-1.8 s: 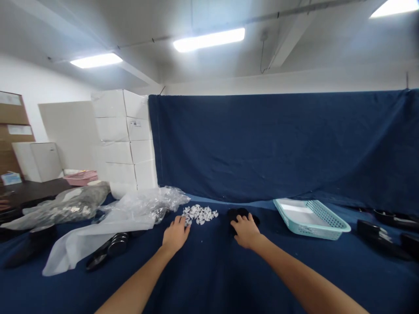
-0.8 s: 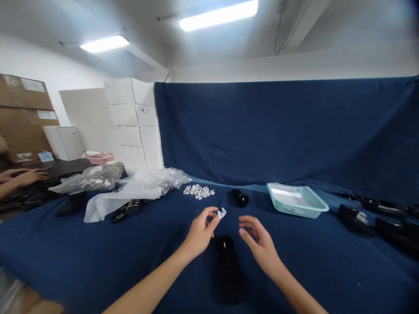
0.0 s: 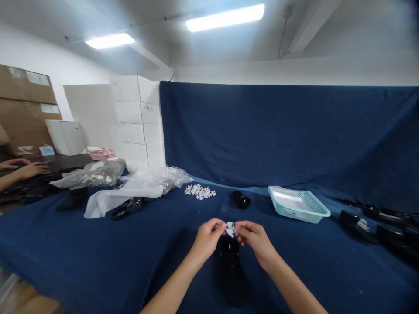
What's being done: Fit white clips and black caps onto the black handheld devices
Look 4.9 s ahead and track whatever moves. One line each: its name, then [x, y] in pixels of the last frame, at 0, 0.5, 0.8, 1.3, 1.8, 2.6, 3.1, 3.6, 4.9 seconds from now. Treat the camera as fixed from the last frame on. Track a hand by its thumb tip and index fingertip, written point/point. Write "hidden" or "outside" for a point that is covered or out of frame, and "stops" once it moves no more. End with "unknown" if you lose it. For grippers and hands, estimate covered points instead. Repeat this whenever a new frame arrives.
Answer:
small white plastic clip: [230, 229] [230, 239] [230, 243] [229, 242] [229, 241] [230, 241] [228, 242] [228, 243] [227, 246]
left hand: [226, 223]/[227, 228] [225, 234]/[226, 237] [225, 237]/[227, 239] [223, 238]/[226, 240] [223, 238]/[226, 239] [225, 239]/[227, 240] [224, 236]/[227, 239] [225, 242]/[226, 239] [225, 244]/[227, 242]
right hand: [236, 227]/[234, 227] [234, 235]/[232, 231] [234, 238]/[232, 233] [233, 237]/[231, 231] [233, 236]/[231, 233] [234, 237]/[232, 236] [233, 239]/[231, 239] [232, 236]/[226, 235] [230, 241]/[227, 241]

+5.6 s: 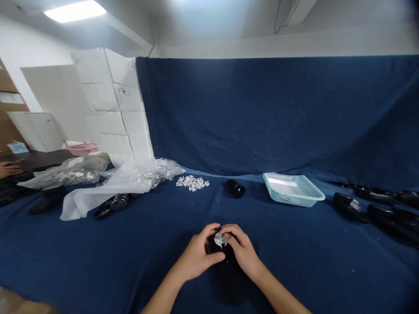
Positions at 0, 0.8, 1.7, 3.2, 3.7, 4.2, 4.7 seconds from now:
left hand: [221, 258]/[220, 227] [226, 258]/[223, 222] [226, 255]/[224, 222] [222, 246]/[217, 216] stops
right hand: [226, 234]/[220, 235] [226, 238]/[220, 225] [230, 241]/[225, 225] [226, 241]/[220, 237] [228, 231]/[223, 230] [228, 235]/[222, 234] [227, 232]/[221, 230]

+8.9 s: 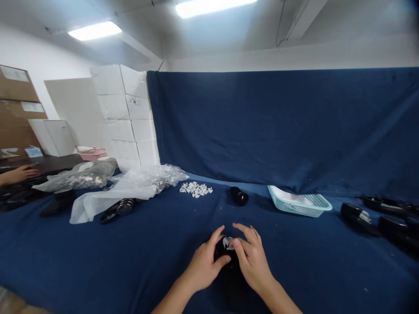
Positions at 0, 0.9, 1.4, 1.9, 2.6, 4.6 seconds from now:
right hand: [235, 242]/[228, 246] [234, 245]/[228, 245] [230, 240]/[227, 239] [234, 243]/[229, 244] [234, 242]/[229, 241] [157, 214]/[148, 199]

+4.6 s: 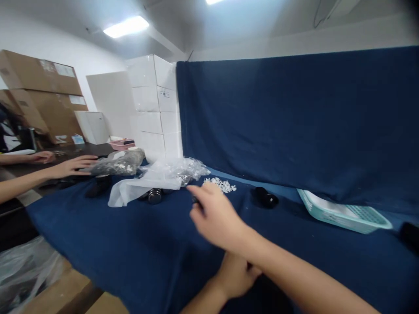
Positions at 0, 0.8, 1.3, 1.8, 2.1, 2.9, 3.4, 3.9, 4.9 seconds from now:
black handheld device: hidden [303, 261] [308, 277] [312, 278] [311, 278] [313, 280] [312, 281] [314, 282] [314, 284]
small white plastic clip: hidden [296, 234] [302, 245] [304, 246] [304, 246] hidden hidden hidden hidden
round black cap: [197, 201] [334, 243] [336, 244] [339, 240] [325, 237] [304, 245] [303, 244] [304, 245] [306, 246]
right hand: [197, 208]/[187, 191] [339, 236]/[336, 230] [339, 236]/[339, 231] [340, 237]/[342, 229] [333, 236]/[336, 235] [303, 255]/[302, 229] [310, 248]/[304, 230] [306, 251]/[302, 229] [308, 255]/[302, 228]

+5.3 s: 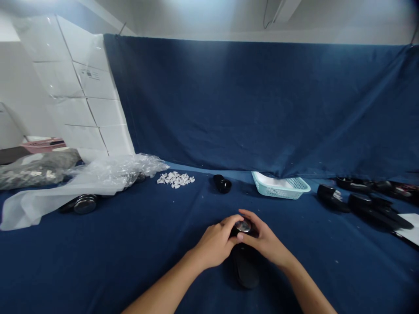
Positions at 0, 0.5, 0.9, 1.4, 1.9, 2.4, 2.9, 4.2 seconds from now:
black handheld device: [245, 257] [253, 234] [244, 222] [243, 225] [256, 243] [252, 238] [250, 236] [247, 234]
round black cap: [244, 226] [237, 210] [227, 216] [225, 221] [237, 219] [230, 220] [232, 220] [228, 220]
left hand: [239, 238]/[246, 221] [236, 227]/[236, 212] [229, 209]/[231, 211] [227, 209]/[231, 219] [236, 224]/[236, 216] [230, 213]/[230, 210] [238, 232]/[227, 199] [235, 219]/[231, 212]
right hand: [240, 234]/[239, 212] [253, 212]/[242, 211] [246, 230]/[247, 206] [244, 235]/[244, 210] [249, 217]/[243, 216] [248, 218]/[244, 213] [246, 220]/[244, 213] [243, 222]/[243, 212]

